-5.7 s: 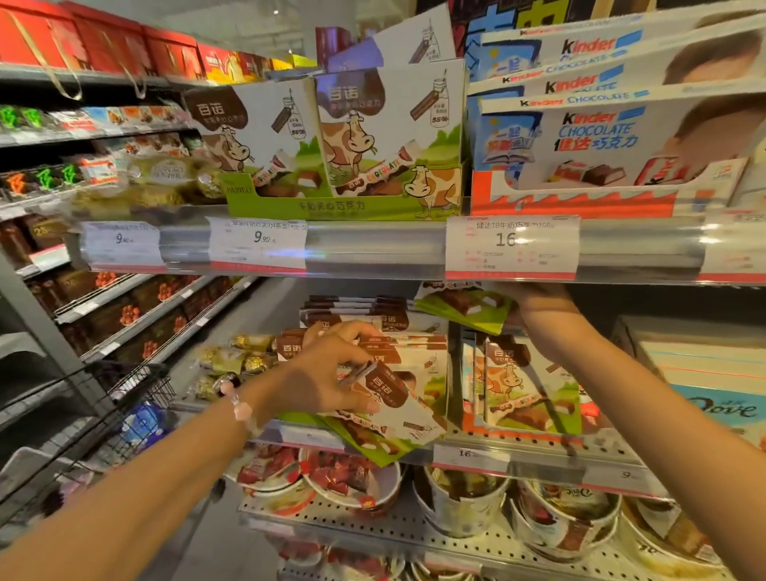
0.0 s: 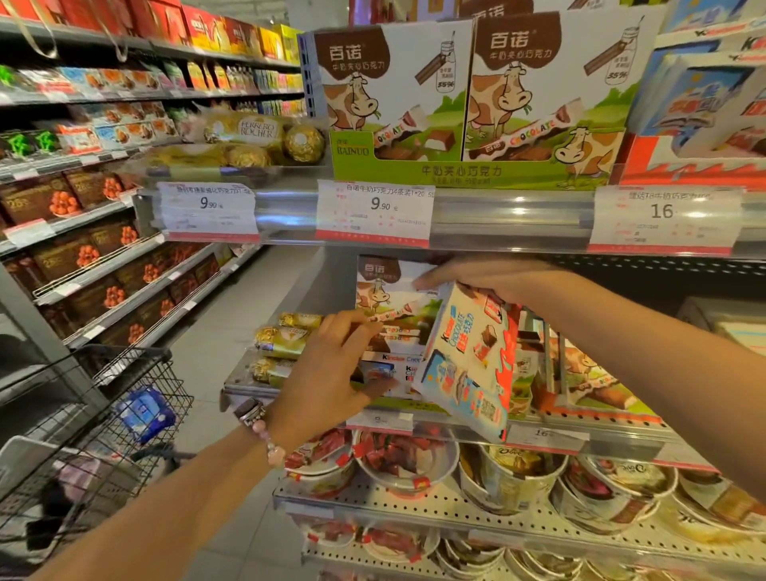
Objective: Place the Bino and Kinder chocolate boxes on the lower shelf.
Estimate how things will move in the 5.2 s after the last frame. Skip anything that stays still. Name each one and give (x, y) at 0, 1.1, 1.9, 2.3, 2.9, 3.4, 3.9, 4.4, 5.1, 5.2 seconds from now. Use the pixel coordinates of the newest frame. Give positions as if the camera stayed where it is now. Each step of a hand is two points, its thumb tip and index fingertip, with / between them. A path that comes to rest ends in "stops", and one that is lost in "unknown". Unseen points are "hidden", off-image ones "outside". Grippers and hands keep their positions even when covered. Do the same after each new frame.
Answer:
green and white Bainuo chocolate boxes: (397, 291) (401, 308) hidden hidden hidden hidden hidden hidden hidden hidden
green and white Bainuo chocolate boxes: (595, 377) (595, 377) (595, 377) (595, 377) (595, 377) (598, 373) (611, 372) (655, 394) (530, 459) (521, 455)
Kinder chocolate box: (469, 359) (480, 391) (510, 399) (556, 406) (693, 426) outside outside outside (628, 362) (624, 366)
left hand: (392, 379)/(376, 327) (394, 379)/(387, 330) (390, 382)/(382, 322) (474, 397)/(487, 365) (627, 404)/(649, 378) (602, 343)/(606, 304) (628, 366)/(606, 318) (656, 408)/(664, 373) (542, 469)/(543, 396) (531, 463)/(532, 391)
right hand: (406, 300)/(410, 280) (418, 321)/(415, 302) (540, 295)/(546, 307) (621, 321)/(626, 327) (702, 407)/(664, 366) outside outside outside (620, 348)/(596, 327) (620, 353)/(593, 333)

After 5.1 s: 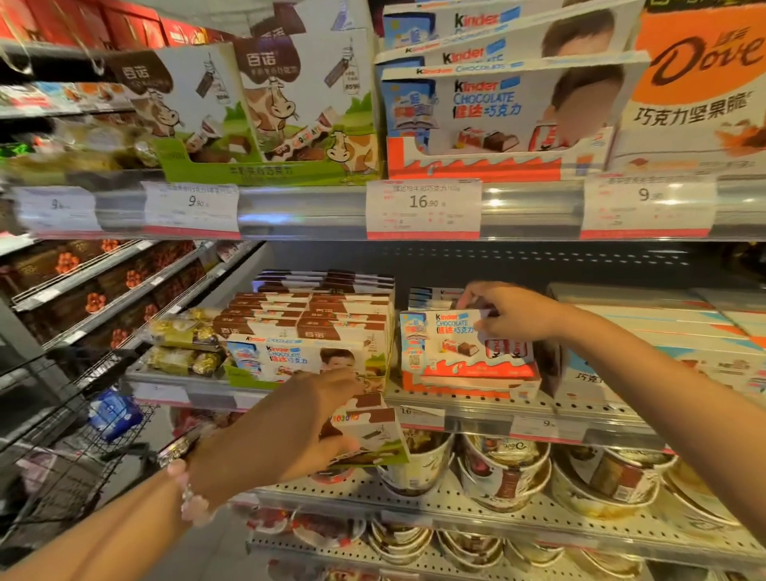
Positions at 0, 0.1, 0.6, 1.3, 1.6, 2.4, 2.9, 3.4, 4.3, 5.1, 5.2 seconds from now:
green and white Bainuo chocolate boxes: (363, 429) (355, 425) (307, 395) (277, 344) (315, 340) (330, 343) (337, 347) (333, 349) (328, 338) (331, 319) (351, 307)
Kinder chocolate box: (464, 341) (466, 345) (436, 349) (436, 349) (436, 349) (436, 349) (436, 349) (436, 349) hidden hidden hidden
Kinder chocolate box: (293, 361) (293, 361) (327, 355) (340, 304) (367, 301) (388, 300) (390, 305) (413, 277) (459, 344) (451, 349) (451, 349)
left hand: (364, 435)/(379, 372) (355, 431)/(370, 368) (301, 406)/(309, 362) (271, 352)/(275, 321) (318, 343)/(335, 303) (329, 343)/(348, 291) (336, 344)/(361, 292) (334, 351)/(341, 310) (331, 335)/(328, 308) (322, 349)/(325, 282) (313, 353)/(311, 283)
right hand: (477, 330)/(458, 312) (479, 335)/(458, 317) (347, 356)/(338, 337) (372, 293)/(377, 284) (400, 293)/(406, 287) (419, 289)/(422, 285) (421, 295)/(424, 289) (449, 267)/(447, 249) (478, 330)/(481, 332) (352, 309)/(332, 271) (369, 287)/(357, 252)

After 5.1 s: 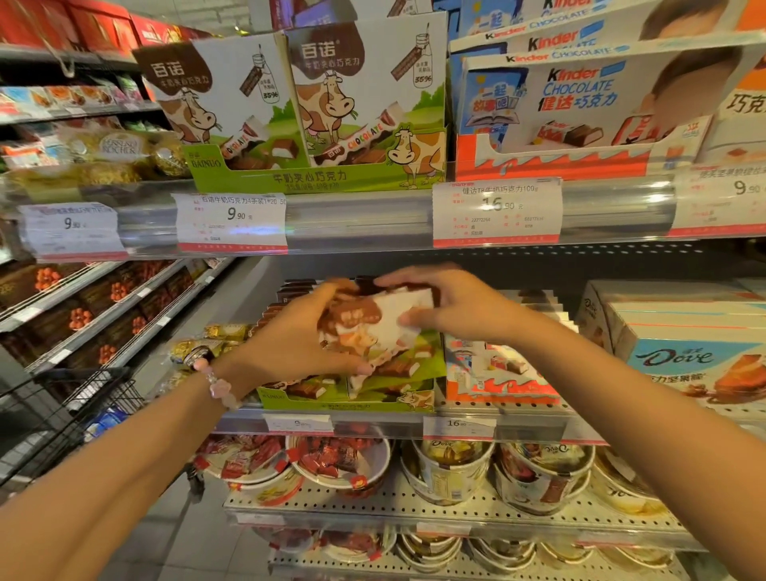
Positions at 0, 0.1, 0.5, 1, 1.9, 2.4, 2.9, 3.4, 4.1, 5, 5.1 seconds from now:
green and white Bainuo chocolate boxes: (377, 333) (397, 318) (383, 291) (321, 285) (305, 313) (300, 313) (302, 312) (300, 320) (304, 323) hidden hidden
left hand: (373, 367)/(368, 293) (358, 370)/(346, 294) (322, 370)/(314, 301) (284, 382)/(284, 332) (281, 379)/(282, 328) (281, 378)/(280, 315) (279, 382)/(281, 308) (281, 375)/(279, 298) (291, 389)/(282, 300) (553, 366)/(546, 311) (611, 365)/(608, 316)
right hand: (399, 321)/(374, 281) (415, 296)/(400, 260) (409, 270)/(411, 240) (347, 268)/(360, 249) (312, 307)/(302, 283) (313, 305)/(293, 280) (310, 308)/(298, 281) (311, 314)/(295, 291) (335, 347)/(330, 272) (649, 365)/(629, 321) (719, 370)/(696, 329)

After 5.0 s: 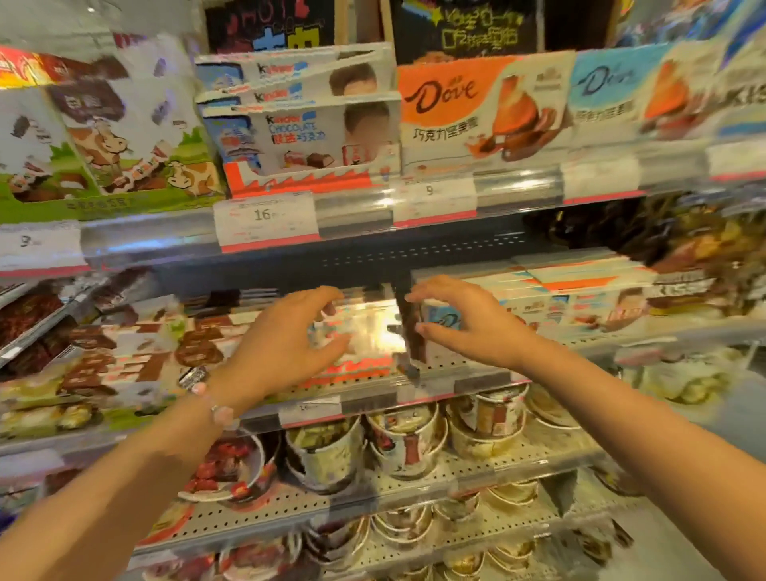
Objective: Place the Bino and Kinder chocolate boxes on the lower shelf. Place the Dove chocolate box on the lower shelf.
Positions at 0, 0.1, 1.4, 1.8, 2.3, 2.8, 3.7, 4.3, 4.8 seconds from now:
Kinder chocolate box: (592, 309) (592, 309) (614, 278) (626, 269) (484, 284) (399, 293) (373, 275) (353, 308) (349, 303)
left hand: (349, 337)/(344, 295) (390, 329)/(388, 293) (523, 317)/(512, 285) (470, 319)/(463, 289) (365, 350)/(340, 302) (357, 363)/(334, 308) (339, 355)/(341, 321) (334, 362)/(334, 317) (339, 343)/(341, 296)
right hand: (414, 324)/(404, 295) (460, 319)/(448, 293) (579, 274)/(567, 257) (580, 253)/(555, 231) (446, 261)/(423, 252) (386, 268)/(378, 255) (375, 241)/(385, 240) (338, 316)/(328, 309) (376, 300)/(361, 297)

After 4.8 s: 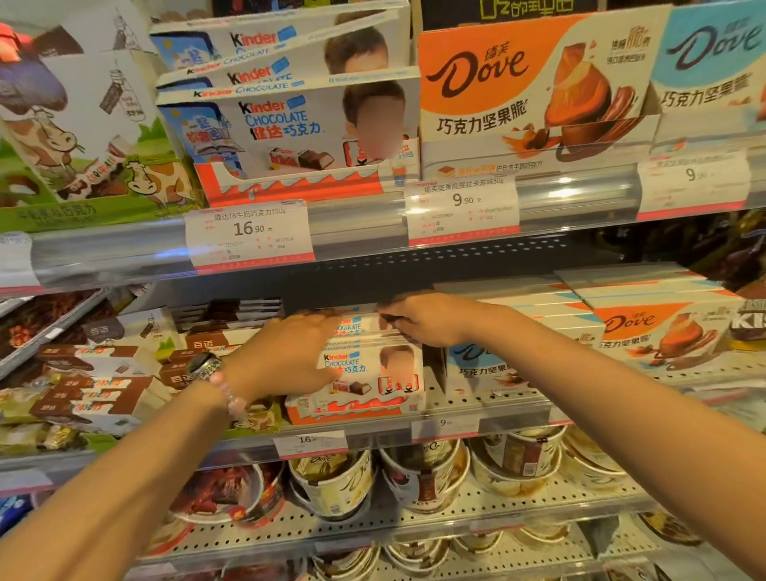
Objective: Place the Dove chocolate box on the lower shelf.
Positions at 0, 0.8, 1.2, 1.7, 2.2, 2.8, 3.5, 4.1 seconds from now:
blue Dove chocolate box: (497, 363) (497, 363) (501, 349) (584, 322) (689, 364) (721, 365) (670, 324) (637, 324)
orange Dove chocolate box: (661, 333) (661, 333) (661, 333) (661, 333) (638, 310) (670, 297) (585, 308) (526, 335)
left hand: (346, 369)/(351, 313) (515, 358)/(507, 316) (509, 329)/(506, 306) (592, 331)/(572, 288) (648, 317)/(627, 294) (685, 296)/(674, 271) (603, 325)/(589, 293) (535, 335)/(534, 314)
right hand: (391, 320)/(375, 313) (578, 282)/(558, 299) (573, 328)/(544, 299) (662, 307)/(630, 282) outside/(731, 319) outside (734, 307)/(707, 280) (680, 306)/(657, 278)

